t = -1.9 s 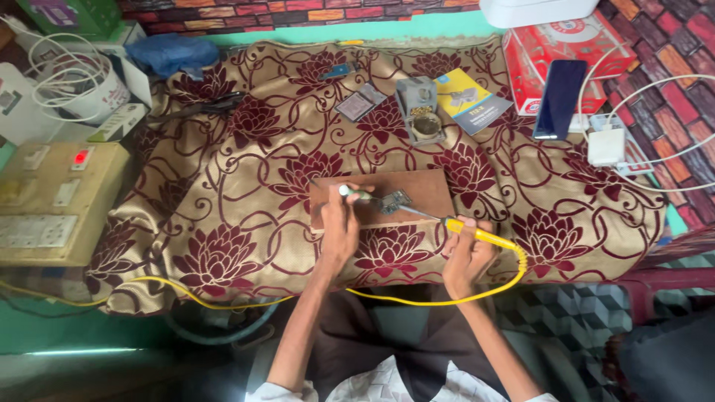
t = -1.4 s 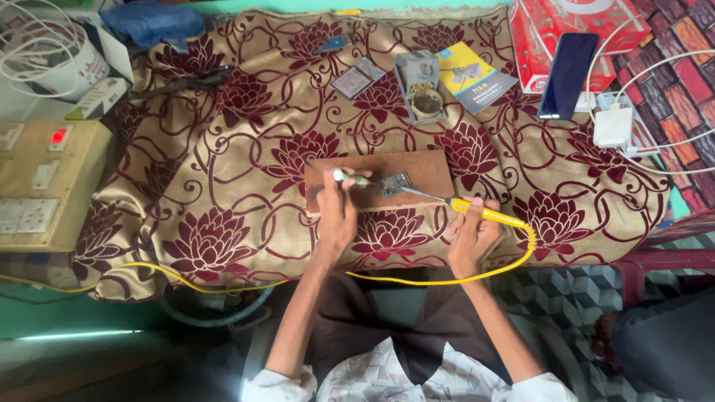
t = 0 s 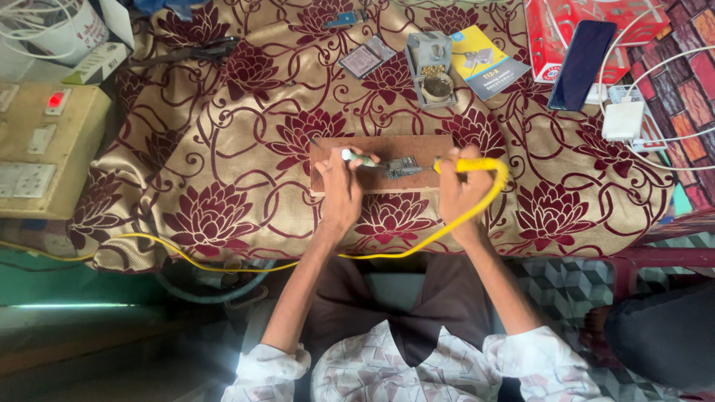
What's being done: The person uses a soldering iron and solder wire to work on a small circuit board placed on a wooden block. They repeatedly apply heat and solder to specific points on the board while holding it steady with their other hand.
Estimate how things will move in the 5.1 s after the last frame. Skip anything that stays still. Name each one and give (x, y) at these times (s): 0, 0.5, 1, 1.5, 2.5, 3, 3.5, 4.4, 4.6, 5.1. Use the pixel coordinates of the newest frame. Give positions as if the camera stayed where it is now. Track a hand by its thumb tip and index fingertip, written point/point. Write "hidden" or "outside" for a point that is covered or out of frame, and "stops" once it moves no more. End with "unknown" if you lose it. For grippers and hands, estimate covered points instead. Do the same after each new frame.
yellow soldering iron: (447, 166) (466, 183) (466, 197) (510, 190) (500, 90) (501, 101) (495, 156) (472, 158) (470, 166) (453, 138)
left hand: (349, 166)/(358, 154) (355, 159)/(363, 150) (357, 162)/(360, 157) (353, 163)/(358, 157) (364, 153)/(367, 145) (359, 164)/(364, 143) (361, 157)/(366, 144) (353, 164)/(362, 146) (353, 168)/(359, 147) (352, 160)/(358, 146)
right hand: (450, 154)/(452, 171) (475, 170)/(475, 190) (480, 186)/(473, 201) (524, 192)/(517, 185) (503, 90)/(500, 80) (510, 100)/(505, 91) (523, 146)/(500, 151) (491, 153)/(476, 155) (484, 157)/(473, 160) (455, 125)/(458, 140)

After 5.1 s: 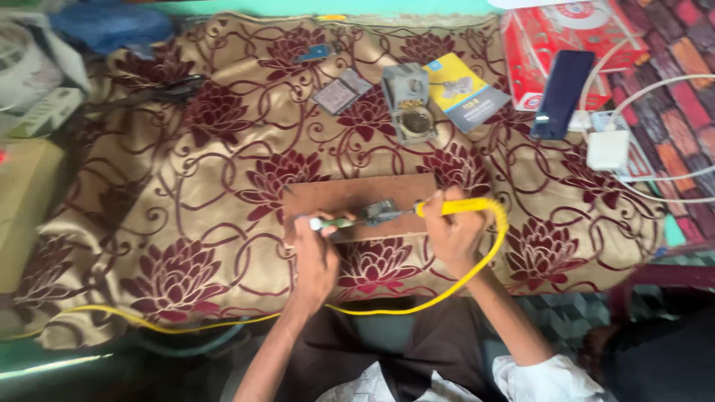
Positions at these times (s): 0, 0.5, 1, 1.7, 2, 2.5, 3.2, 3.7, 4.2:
yellow soldering iron: (430, 209) (451, 226) (449, 235) (460, 235) (452, 222) (459, 234) (475, 252) (473, 258) (478, 253)
small green and white screwdriver: (331, 223) (327, 226) (328, 227) (328, 230) (350, 244) (356, 243) (366, 239) (358, 237) (358, 240)
left hand: (320, 232)/(325, 220) (316, 233)/(321, 220) (319, 236)/(323, 223) (320, 241)/(323, 228) (336, 253)/(344, 238) (346, 245)/(354, 239) (355, 246)/(365, 233) (351, 242)/(360, 233) (351, 244)/(359, 235)
right hand: (432, 195)/(436, 210) (465, 210)/(453, 220) (464, 224)/(456, 236) (477, 223)/(465, 229) (467, 215)/(457, 216) (472, 229)/(460, 231) (491, 247)/(479, 251) stops

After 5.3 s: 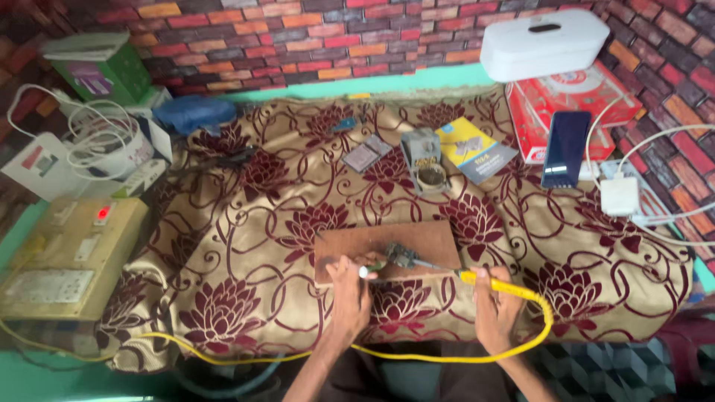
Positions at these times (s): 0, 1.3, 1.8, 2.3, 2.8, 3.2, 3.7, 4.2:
yellow soldering iron: (471, 278) (491, 257) (488, 271) (479, 269) (459, 249) (468, 240) (464, 219) (457, 221)
left hand: (363, 279)/(368, 268) (374, 276)/(380, 266) (376, 277)/(381, 264) (376, 279)/(381, 270) (364, 268)/(376, 259) (369, 275)/(386, 246) (473, 230)/(467, 222) (454, 233)/(458, 221)
right hand: (481, 272)/(474, 275) (517, 247)/(495, 253) (510, 262)/(492, 266) (491, 258)/(482, 266) (457, 238)/(463, 253) (454, 233)/(466, 250) (453, 255)/(459, 241) (500, 297)/(506, 290)

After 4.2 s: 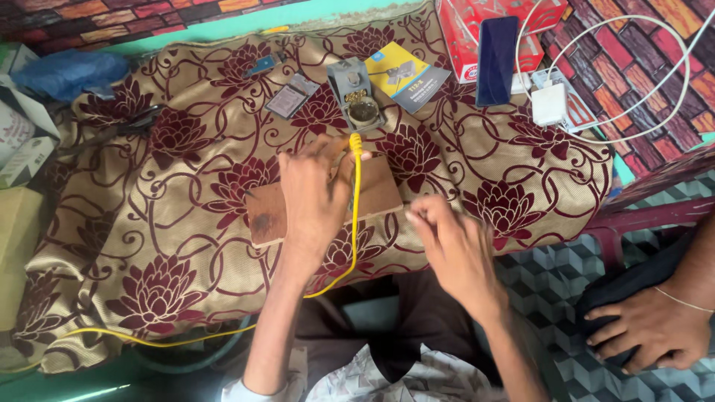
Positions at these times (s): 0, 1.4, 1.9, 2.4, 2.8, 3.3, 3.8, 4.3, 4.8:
yellow soldering iron: (353, 145) (325, 182) (319, 198) (367, 250) (403, 192) (377, 144) (404, 146) (399, 186) (411, 221)
small green and white screwdriver: hidden hidden hidden (275, 239) (275, 239) (294, 219) (290, 214) (290, 216) (279, 216)
left hand: (351, 159)/(356, 145) (321, 192)/(324, 184) (304, 223)/(321, 196) (395, 304)/(400, 270) (353, 275)/(331, 230) (291, 266)/(287, 226) (288, 256)/(305, 224) (304, 248)/(313, 221) (271, 224)/(270, 209)
right hand: (414, 221)/(420, 213) outside/(669, 401) (600, 360)/(609, 311) (381, 274)/(393, 248) (414, 203)/(416, 186) (380, 139)/(378, 125) (423, 138)/(412, 135) (419, 186)/(413, 177) (435, 219)/(418, 219)

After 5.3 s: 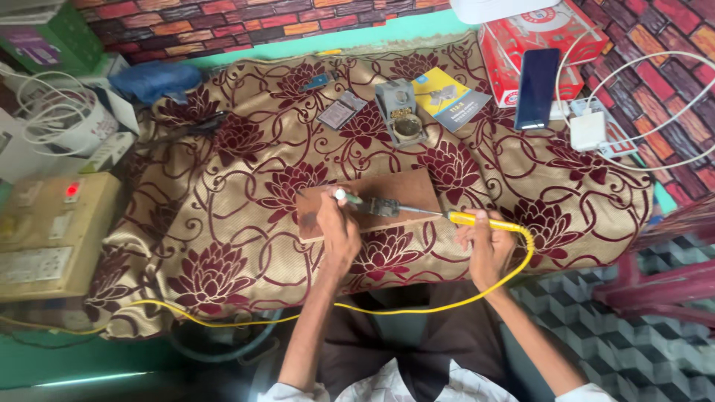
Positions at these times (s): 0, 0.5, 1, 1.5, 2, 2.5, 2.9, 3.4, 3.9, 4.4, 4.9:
yellow soldering iron: (459, 218) (455, 216) (453, 214) (469, 205) outside (616, 260) (452, 200) (447, 191) (443, 191) (416, 182) (410, 170)
small green and white screwdriver: (350, 198) (348, 206) (353, 206) (360, 207) (356, 204) (349, 204) (342, 207) (337, 200) (338, 203) (336, 204) (326, 198)
left hand: (339, 207)/(343, 193) (335, 210)/(344, 202) (349, 206)/(350, 194) (352, 210)/(354, 191) (349, 205)/(347, 191) (343, 209)/(342, 197) (333, 219)/(337, 202) (333, 211)/(335, 199) (333, 213)/(334, 201) (329, 214)/(332, 204) (320, 199)/(323, 195)
right hand: (482, 213)/(466, 215) (476, 210)/(460, 216) (472, 206)/(459, 213) (485, 204)/(484, 203) outside (627, 269)/(638, 272) (478, 190)/(463, 195) (469, 180)/(456, 187) (463, 178)/(454, 186) (425, 169)/(428, 186) (414, 154)/(423, 174)

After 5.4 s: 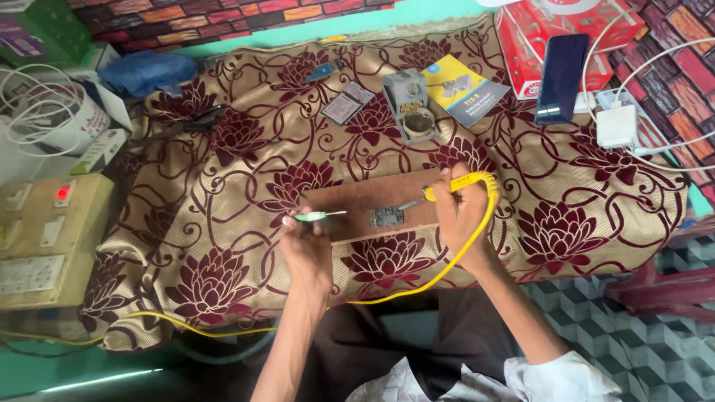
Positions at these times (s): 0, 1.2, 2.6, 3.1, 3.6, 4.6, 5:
yellow soldering iron: (438, 191) (436, 196) (450, 194) (444, 193) (433, 199) (451, 140) (447, 139)
small green and white screwdriver: (314, 217) (339, 206) (344, 226) (345, 207) (342, 215) (326, 215) (327, 213)
left hand: (284, 207)/(295, 209) (331, 203)/(338, 199) (338, 227)/(342, 222) (337, 205)/(348, 203) (335, 215)/(343, 212) (317, 216)/(327, 211) (319, 214)/(327, 209)
right hand: (443, 178)/(447, 198) (440, 185)/(446, 203) (455, 180)/(460, 199) (449, 177)/(455, 197) (438, 182)/(444, 202) (460, 140)/(458, 131) (454, 144)/(452, 134)

